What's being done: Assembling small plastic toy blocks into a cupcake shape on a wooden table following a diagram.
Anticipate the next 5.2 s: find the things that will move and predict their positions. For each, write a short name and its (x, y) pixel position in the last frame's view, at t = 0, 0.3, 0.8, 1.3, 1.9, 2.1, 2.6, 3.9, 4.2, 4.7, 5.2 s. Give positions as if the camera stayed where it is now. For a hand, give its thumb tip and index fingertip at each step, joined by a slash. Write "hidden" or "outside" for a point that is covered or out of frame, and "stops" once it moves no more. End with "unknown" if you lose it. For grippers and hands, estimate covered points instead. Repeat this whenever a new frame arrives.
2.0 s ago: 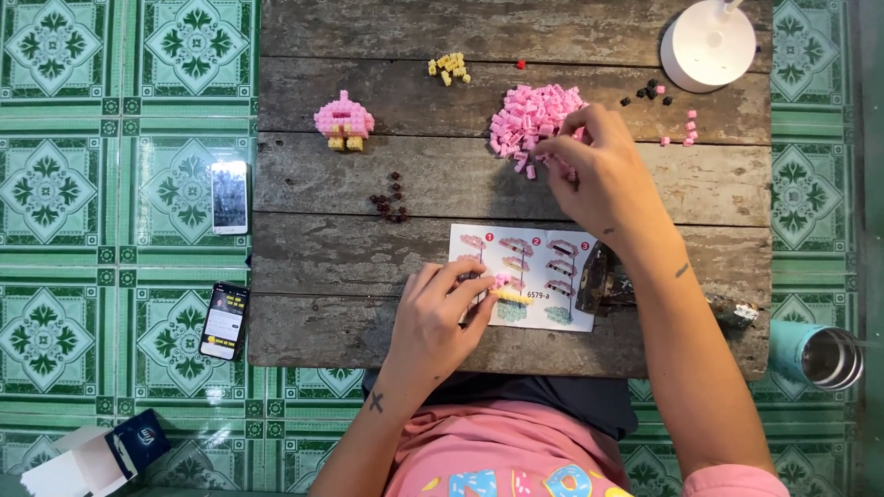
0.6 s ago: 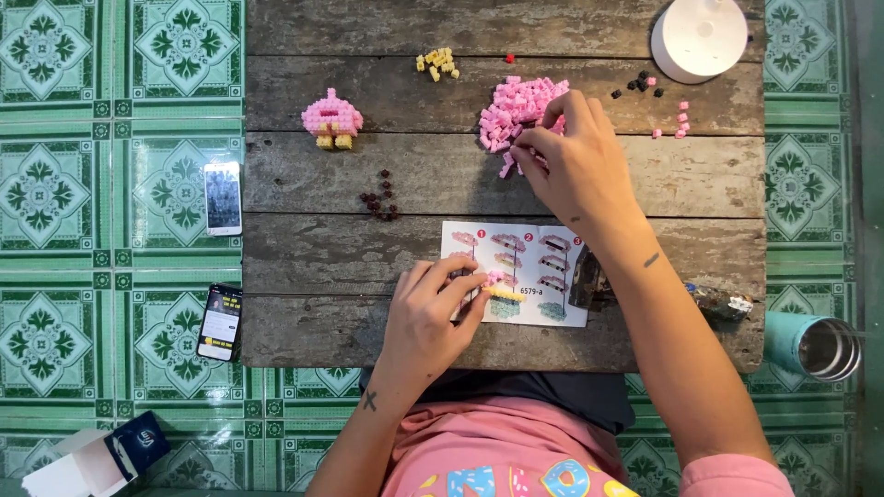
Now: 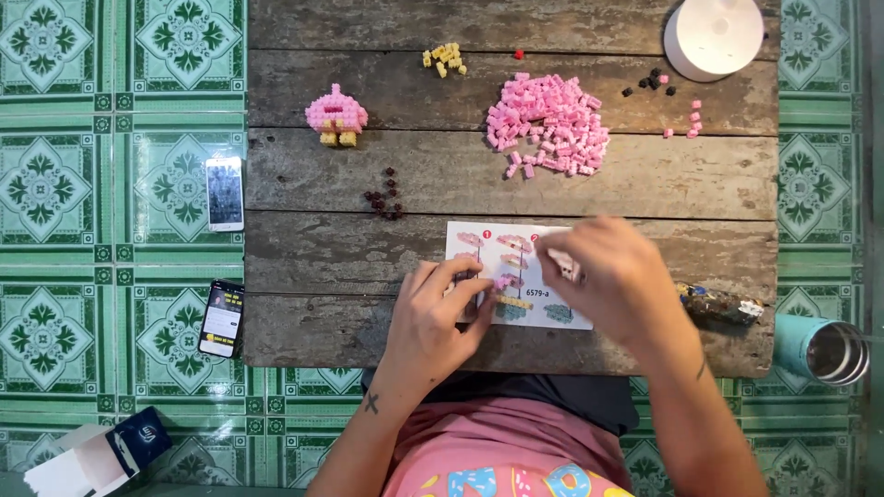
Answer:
small pink brick: (511, 170) (511, 170) (511, 170) (511, 170) (511, 170) (511, 170) (511, 170) (511, 170) (511, 170) (509, 173) (519, 215)
left hand: (495, 299)/(492, 285) (492, 301)/(499, 279) (494, 299)/(500, 285) (496, 300)/(502, 286) (496, 299)/(500, 287) (496, 300)/(500, 287) (497, 300)/(500, 286) (493, 299)/(501, 283) (497, 299)/(501, 291) (492, 301)/(508, 289) (503, 302)/(516, 292)
right hand: (545, 256)/(540, 250) (537, 270)/(531, 274) (540, 270)/(534, 272) (541, 269)/(531, 268) (524, 281)/(519, 290) (524, 281)/(518, 290) (518, 282)/(517, 288) (513, 280)/(515, 287) (525, 213)/(516, 216) (524, 178)/(518, 176) (535, 243)/(539, 236)

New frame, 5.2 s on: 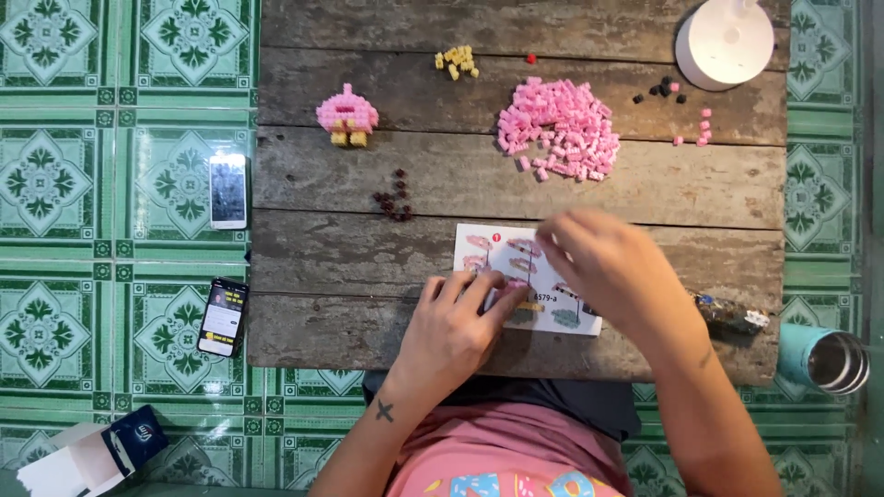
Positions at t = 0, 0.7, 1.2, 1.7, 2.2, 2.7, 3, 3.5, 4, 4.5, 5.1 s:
small pink brick: (532, 216) (547, 282) (536, 284) (525, 285) (524, 285) hidden hidden hidden hidden hidden hidden
small pink brick: (541, 174) (541, 174) (541, 174) (541, 174) (541, 174) (541, 174) (543, 174) (535, 292) (535, 290) (527, 290) (520, 286)
left hand: (513, 303)/(525, 292) (506, 300)/(520, 279) (506, 301)/(516, 266) (506, 299)/(513, 280) (505, 299)/(512, 281) (498, 297)/(510, 278) (490, 295)/(501, 273) (500, 295)/(510, 278) stops
right hand: (545, 244)/(550, 237) (551, 280)/(545, 278) (549, 283)/(543, 283) (535, 286)/(531, 286) (535, 282)/(532, 286) (545, 217)/(552, 212) (538, 180)/(549, 167) (548, 299)/(546, 292) (543, 289)/(539, 287) (537, 292)/(532, 292) (531, 291)/(526, 290)

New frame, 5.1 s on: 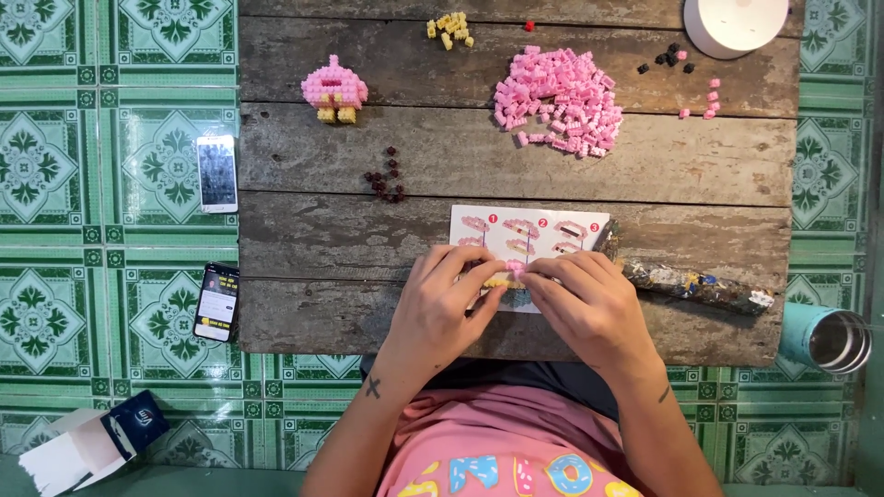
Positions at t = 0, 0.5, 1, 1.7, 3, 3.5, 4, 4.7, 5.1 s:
small pink and yellow block frame: (508, 276) (507, 274) (506, 273) (519, 266) (518, 86) (527, 86) stops
small pink brick: (522, 138) (522, 138) (522, 138) (531, 122) (568, 86) stops
left hand: (502, 284)/(508, 265) (501, 284)/(508, 265) (499, 282)/(506, 261) (510, 277)/(511, 257) (524, 101)/(517, 58) (530, 106)/(532, 57) (536, 108)/(535, 57) stops
right hand: (530, 274)/(524, 274) (529, 273)/(525, 272) (528, 268)/(525, 266) (533, 141)/(541, 118) (571, 101)/(572, 85) stops

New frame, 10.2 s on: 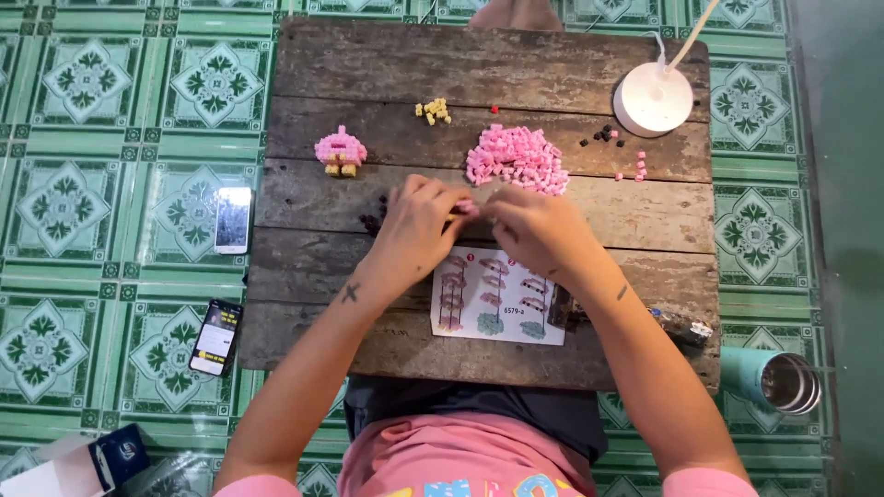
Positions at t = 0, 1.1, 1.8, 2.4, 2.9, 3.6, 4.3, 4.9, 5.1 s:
pink block figure with yellow legs: (340, 150) (363, 151) (435, 114) (499, 165) (499, 165) (503, 155) stops
small pink and yellow block frame: (466, 208) (451, 211) (467, 194) (506, 160) (503, 163) (504, 166) stops
left hand: (466, 222)/(469, 200) (387, 176)/(351, 117) (454, 144)/(426, 88) (512, 201)/(497, 137) (513, 200)/(503, 140) (499, 172)/(501, 142) (506, 183)/(498, 138) (510, 187)/(503, 149) (510, 187)/(503, 148)
right hand: (503, 221)/(499, 218) (483, 209)/(479, 197) (488, 205)/(490, 184) (523, 171)/(531, 152) (522, 174)/(532, 156) (519, 173)/(528, 153) (514, 181)/(523, 143) (513, 184)/(527, 152) (512, 183)/(525, 151)

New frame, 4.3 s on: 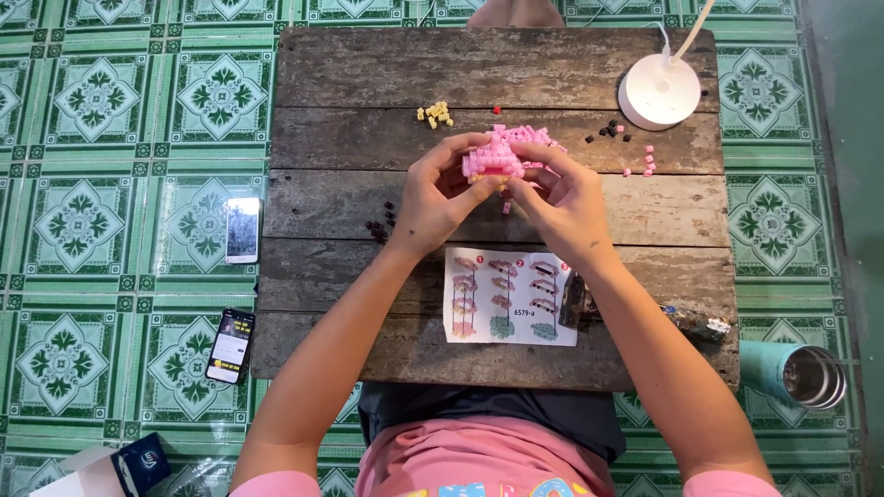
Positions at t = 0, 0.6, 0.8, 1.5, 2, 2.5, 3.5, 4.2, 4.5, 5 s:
pink block figure with yellow legs: (492, 157) (494, 164) (492, 163) (484, 170) (484, 169) (494, 176) (506, 174) (504, 183) stops
small pink and yellow block frame: (493, 167) (496, 172) (493, 171) (486, 182) (484, 182) (494, 190) (506, 166) (504, 175) stops
left hand: (498, 183)/(488, 139) (502, 187)/(493, 150) (502, 187)/(493, 148) (511, 202)/(495, 153) (507, 196)/(496, 148) (508, 207)/(504, 158) (511, 215)/(498, 136) (508, 202)/(503, 161) (507, 202)/(503, 163) (504, 210)/(497, 155)
right hand: (506, 181)/(514, 143) (505, 184)/(518, 152) (504, 183)/(516, 151) (508, 180)/(505, 148) (511, 179)/(507, 146) (502, 189)/(509, 161) (499, 187)/(513, 153) stops

